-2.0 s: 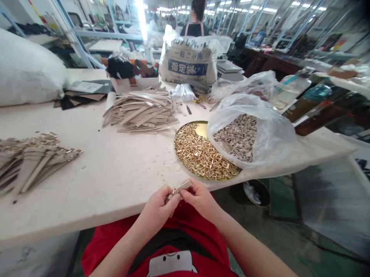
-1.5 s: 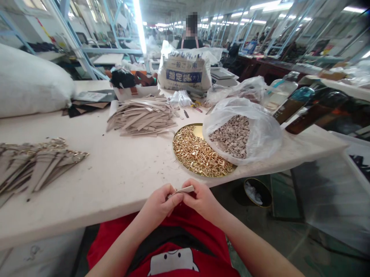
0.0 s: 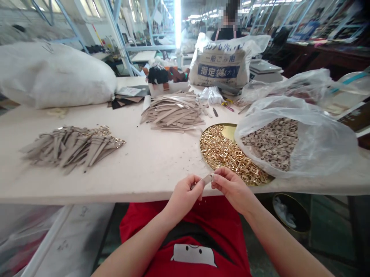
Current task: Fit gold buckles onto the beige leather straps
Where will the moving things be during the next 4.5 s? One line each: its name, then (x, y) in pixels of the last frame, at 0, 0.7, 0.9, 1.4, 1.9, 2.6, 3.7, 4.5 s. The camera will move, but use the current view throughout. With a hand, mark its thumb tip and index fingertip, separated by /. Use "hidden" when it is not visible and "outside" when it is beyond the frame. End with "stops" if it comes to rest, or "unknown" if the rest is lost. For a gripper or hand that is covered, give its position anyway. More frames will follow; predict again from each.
beige leather strap: (206, 180) (200, 184) (202, 187) (200, 183) (204, 186) (203, 185) (199, 194) (201, 206)
gold buckle: hidden hidden hidden hidden hidden hidden (207, 186) (215, 202)
small beige leather loop: (212, 178) (206, 179) (205, 185) (205, 180) (205, 183) (200, 186) (201, 192) (203, 205)
left hand: (204, 182)/(203, 189) (199, 185)/(201, 192) (199, 187)/(199, 195) (200, 183)/(198, 193) (202, 186)/(204, 195) (199, 189)/(199, 185) (202, 197)/(197, 196) (204, 206)/(200, 206)
right hand: (214, 177)/(213, 175) (207, 180)/(208, 178) (207, 183)/(205, 181) (204, 183)/(200, 176) (208, 180)/(200, 179) (205, 186)/(200, 186) (204, 188)/(207, 191) (206, 203)/(206, 204)

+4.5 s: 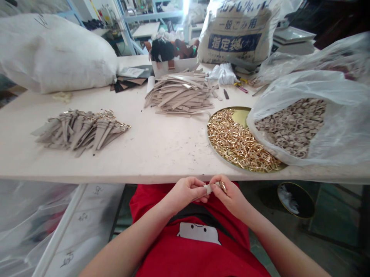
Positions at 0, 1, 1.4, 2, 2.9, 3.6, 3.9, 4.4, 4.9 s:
beige leather strap: (207, 189) (199, 186) (194, 190) (191, 194) (205, 187) (185, 148) (176, 151) (179, 150) (179, 152)
gold buckle: (221, 185) (225, 175) (223, 178) (222, 183) hidden hidden hidden hidden (197, 149)
small beige leather loop: (209, 189) (213, 179) (211, 183) (211, 187) (210, 186) hidden hidden hidden (194, 149)
beige leather strap: hidden hidden hidden hidden hidden hidden hidden (172, 132) (189, 156)
left hand: (210, 189)/(206, 189) (208, 179)/(207, 189) (213, 187)/(207, 189) (214, 189)/(207, 195) (210, 189)/(204, 198) (187, 150)/(184, 155) (177, 118)/(180, 119) (174, 133)/(174, 132) (180, 154)/(177, 154)
right hand: (212, 186)/(212, 187) (215, 174)/(211, 176) (216, 177)/(210, 179) (214, 181)/(207, 180) (214, 180)/(208, 178) (190, 153)/(187, 149) (192, 152)/(189, 144) (195, 149)/(192, 143) (221, 157)/(217, 158)

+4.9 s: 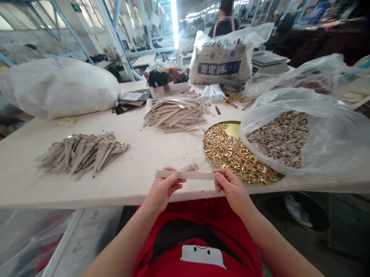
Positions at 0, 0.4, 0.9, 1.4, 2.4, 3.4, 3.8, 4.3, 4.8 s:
beige leather strap: (187, 175) (200, 209) (206, 199) (208, 207) (201, 197) (205, 196) (201, 207) (204, 196) (202, 192)
small beige leather loop: hidden hidden hidden (269, 145) (219, 178) (212, 190) (215, 183) (205, 190) hidden
left hand: (178, 175)/(175, 174) (213, 192)/(216, 196) (217, 182)/(223, 179) (217, 193)/(224, 188) (210, 187)/(210, 194) (209, 191)/(208, 200) (206, 205)/(213, 203) (207, 191)/(205, 182) (207, 184)/(207, 197)
right hand: (217, 174)/(214, 175) (227, 174)/(222, 170) (272, 146)/(274, 146) (268, 148)/(265, 144) (220, 176)/(222, 179) (215, 186)/(214, 188) (216, 181)/(215, 183) (207, 188)/(206, 191) (282, 148)/(279, 147)

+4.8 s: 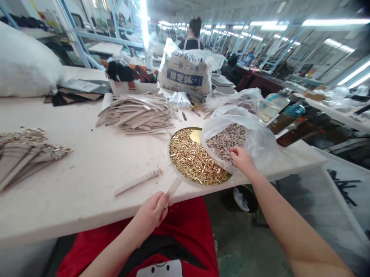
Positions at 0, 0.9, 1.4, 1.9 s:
beige leather strap: (163, 202) (164, 212) (165, 185) (162, 197)
gold buckle: hidden hidden (183, 174) (175, 186)
left hand: (168, 194)/(168, 208) (174, 197)/(175, 209) (176, 175)/(173, 185) (174, 186)/(171, 192)
right hand: (230, 154)/(228, 152) (196, 169)/(198, 170) (183, 175)/(184, 177) (179, 188)/(177, 182)

